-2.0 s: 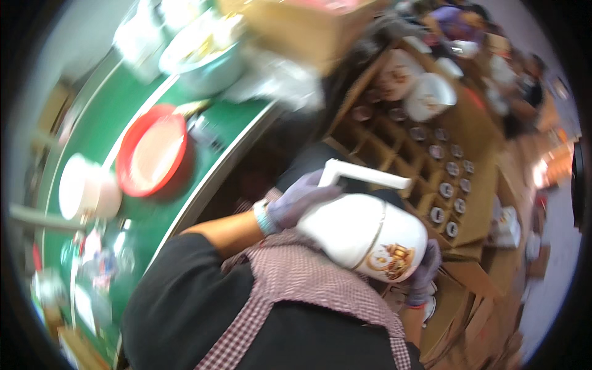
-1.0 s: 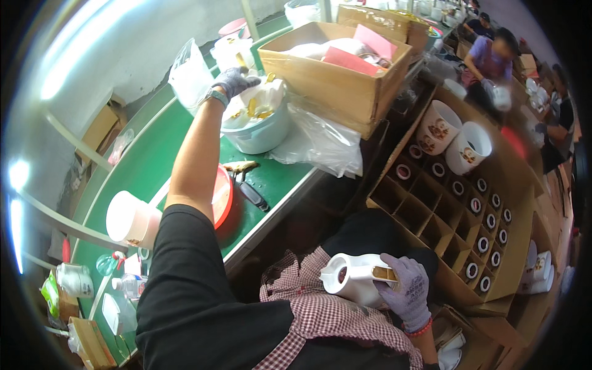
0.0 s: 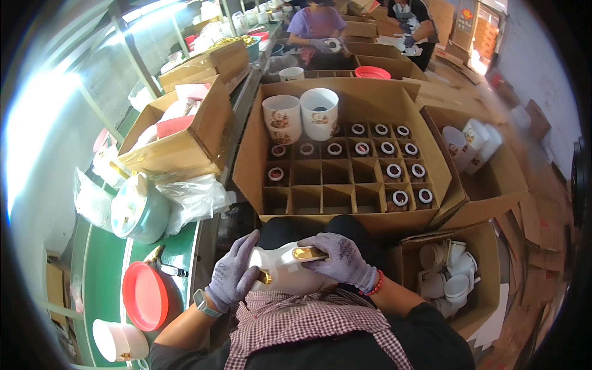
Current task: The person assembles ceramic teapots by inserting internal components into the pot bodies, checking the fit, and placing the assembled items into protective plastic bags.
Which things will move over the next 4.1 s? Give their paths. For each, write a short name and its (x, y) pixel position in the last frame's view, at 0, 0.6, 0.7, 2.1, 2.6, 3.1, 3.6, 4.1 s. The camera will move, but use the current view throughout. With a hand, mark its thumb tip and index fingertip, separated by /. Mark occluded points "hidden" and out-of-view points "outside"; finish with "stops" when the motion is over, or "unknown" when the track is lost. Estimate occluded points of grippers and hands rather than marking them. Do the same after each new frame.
white printed jug with gold-trimmed handle: (294, 269) (294, 267) (293, 266) (288, 268) (286, 276) (284, 274) (305, 273) (301, 247)
white lid with gold lever: (256, 269) (258, 258) (258, 257) (249, 253) (249, 271) (247, 268) (280, 272) (296, 294)
left hand: (258, 268)/(254, 234) (261, 267)/(269, 234) (262, 262)/(270, 237) (253, 298)/(246, 253) (255, 275)/(246, 255) (234, 287)/(240, 288) (290, 299)/(287, 274) (174, 200)/(174, 196)
right hand: (304, 264)/(303, 244) (302, 253)/(301, 232) (302, 252)/(302, 232) (289, 255)/(299, 236) (288, 268)/(295, 248) (285, 269)/(297, 252) (299, 275)/(301, 248) (292, 294)/(290, 274)

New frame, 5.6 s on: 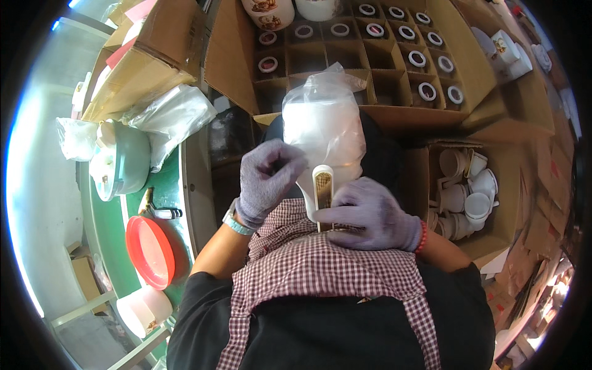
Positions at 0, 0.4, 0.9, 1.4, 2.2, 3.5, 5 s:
white printed jug with gold-trimmed handle: (322, 157) (322, 167) (298, 176) (69, 232) hidden (91, 223) (91, 223)
clear plastic bag: (322, 125) (321, 158) (273, 193) (68, 232) hidden (90, 223) (90, 223)
white jug top with gold-trimmed handle: hidden hidden hidden hidden (462, 217) (113, 256) (429, 121)
left hand: (304, 170)/(300, 166) (287, 248)/(291, 243) (263, 169)/(270, 164) (86, 192)/(81, 189) (100, 176)/(63, 153) (145, 284)/(135, 290) (268, 70)/(256, 53)
right hand: (335, 232)/(329, 212) (357, 210)/(355, 205) (406, 116)/(396, 132) (419, 130)/(410, 128) (465, 196)/(473, 200) (138, 254)/(91, 213) (446, 141)/(445, 132)

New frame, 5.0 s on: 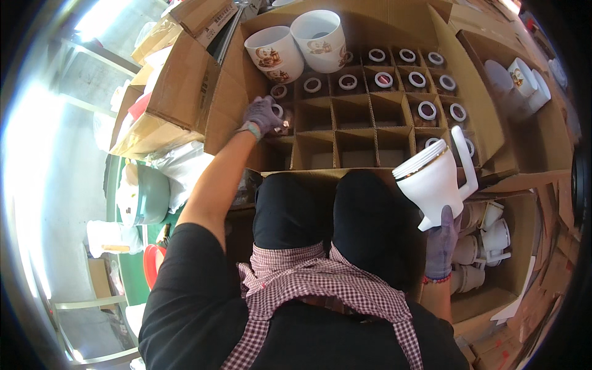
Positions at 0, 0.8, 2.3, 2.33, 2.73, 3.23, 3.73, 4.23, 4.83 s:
white jug top with gold-trimmed handle: (433, 183) (316, 243) (234, 270) (235, 270) (235, 271) (301, 240) (320, 250) (280, 255) (288, 279)
silvered glass liner: (279, 117) (252, 275) (255, 259) (255, 259) (256, 257) (255, 235) (326, 217) (280, 222) hidden
white printed jug base: (319, 40) (319, 40) (319, 40) (319, 40) (319, 40) (319, 40) (319, 40) (275, 114) (319, 214)
left hand: (281, 123)/(270, 104) (275, 275)/(248, 228) (267, 237)/(269, 212) (269, 238)/(270, 212) (266, 238)/(263, 215) (226, 237)/(237, 213) (320, 199)/(319, 191) (250, 177)/(196, 121) (276, 195)/(294, 175)
right hand: (448, 206)/(451, 193) (329, 259)/(337, 199) (240, 310)/(203, 249) (241, 311)/(203, 249) (241, 311)/(210, 245) (315, 256)/(328, 231) (326, 84)/(329, 73) (293, 64)/(284, 60) (300, 218)/(305, 192)

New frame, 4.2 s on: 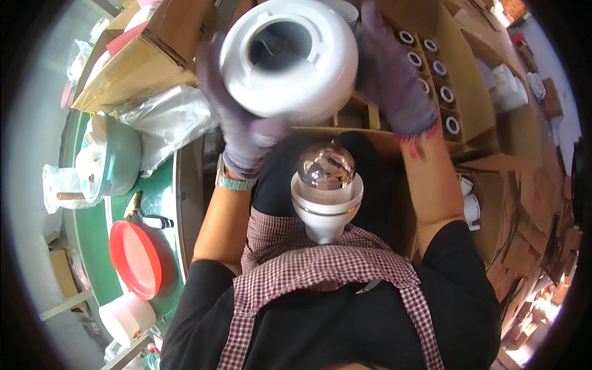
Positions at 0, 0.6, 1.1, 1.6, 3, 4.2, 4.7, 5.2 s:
white jug top with gold-trimmed handle: (327, 209) (335, 235) (332, 231) (331, 243) (336, 226) (336, 220) (320, 224) (298, 209)
white printed jug base: (289, 61) (326, 172) (325, 177) (306, 180) (310, 180) (394, 210) (382, 191) (361, 199)
left hand: (299, 112)/(219, 43) (296, 145)/(308, 127) (308, 154)/(309, 137) (291, 140)/(307, 136) (300, 132)/(308, 125) (339, 159)/(340, 138) (290, 250)/(277, 211) (222, 205)/(224, 189)
right hand: (366, 9)/(337, 5) (327, 171)/(331, 142) (347, 166)/(342, 147) (319, 174)/(319, 152) (357, 129)/(329, 139) (422, 212)/(421, 207) (389, 197)/(386, 189) (449, 177)/(457, 171)

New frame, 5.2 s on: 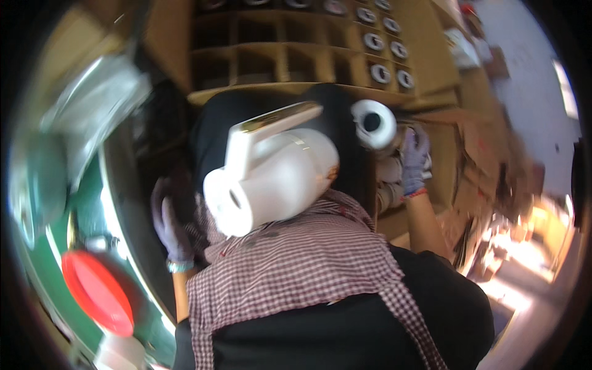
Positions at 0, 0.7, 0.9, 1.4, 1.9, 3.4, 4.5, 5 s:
white jug top with gold-trimmed handle: (254, 185) (249, 180) (244, 184) (263, 184) (271, 181) (250, 174) (183, 184) (221, 182)
white printed jug base: (314, 162) (289, 168) (285, 168) (303, 162) (311, 160) (295, 164) (236, 171) (261, 172)
white cup-shaped jug base: (374, 124) (359, 127) (376, 115) outside outside stops
left hand: (168, 201)/(166, 181) (255, 177)/(248, 145) (251, 181)/(243, 150) (257, 188)/(249, 153) (260, 187)/(254, 151) (240, 159)/(235, 140) (192, 128)/(185, 133) (233, 146)/(225, 146)
right hand: (407, 133)/(414, 127) (370, 128)/(388, 127) (401, 121)/(400, 112) outside (295, 71)/(272, 36) (309, 8)/outside (386, 169)/(395, 171) (374, 172)/(379, 172)

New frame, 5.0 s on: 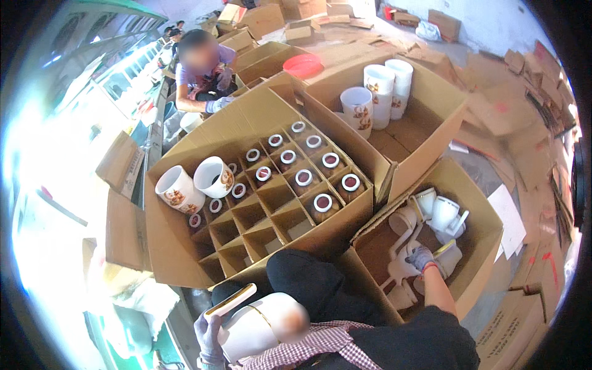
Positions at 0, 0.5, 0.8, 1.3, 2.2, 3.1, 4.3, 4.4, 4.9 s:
white jug top with gold-trimmed handle: (245, 331) (248, 331) (251, 327) (255, 325) (254, 352) (239, 353) (234, 341) (236, 344) (236, 349)
silvered glass liner: hidden hidden hidden hidden (253, 353) (237, 357) hidden hidden hidden
white printed jug base: (285, 316) (283, 318) (270, 310) (268, 325) (264, 349) (262, 344) (276, 318) hidden hidden
white jug top with gold-trimmed handle: (407, 259) (315, 188) (224, 117) hidden hidden hidden hidden hidden hidden
white lid with gold lever: hidden hidden hidden hidden hidden (112, 316) (217, 341) (226, 349) (218, 348)
left hand: (215, 315)/(221, 314) (227, 317)/(231, 317) (234, 310)/(237, 308) (238, 324)/(240, 319) outside (112, 306)/(103, 305) (225, 337)/(211, 324) (229, 352)/(216, 339) (229, 344)/(215, 323)
right hand: (405, 259)/(414, 254) (349, 193)/(352, 179) (242, 110)/(243, 94) unknown

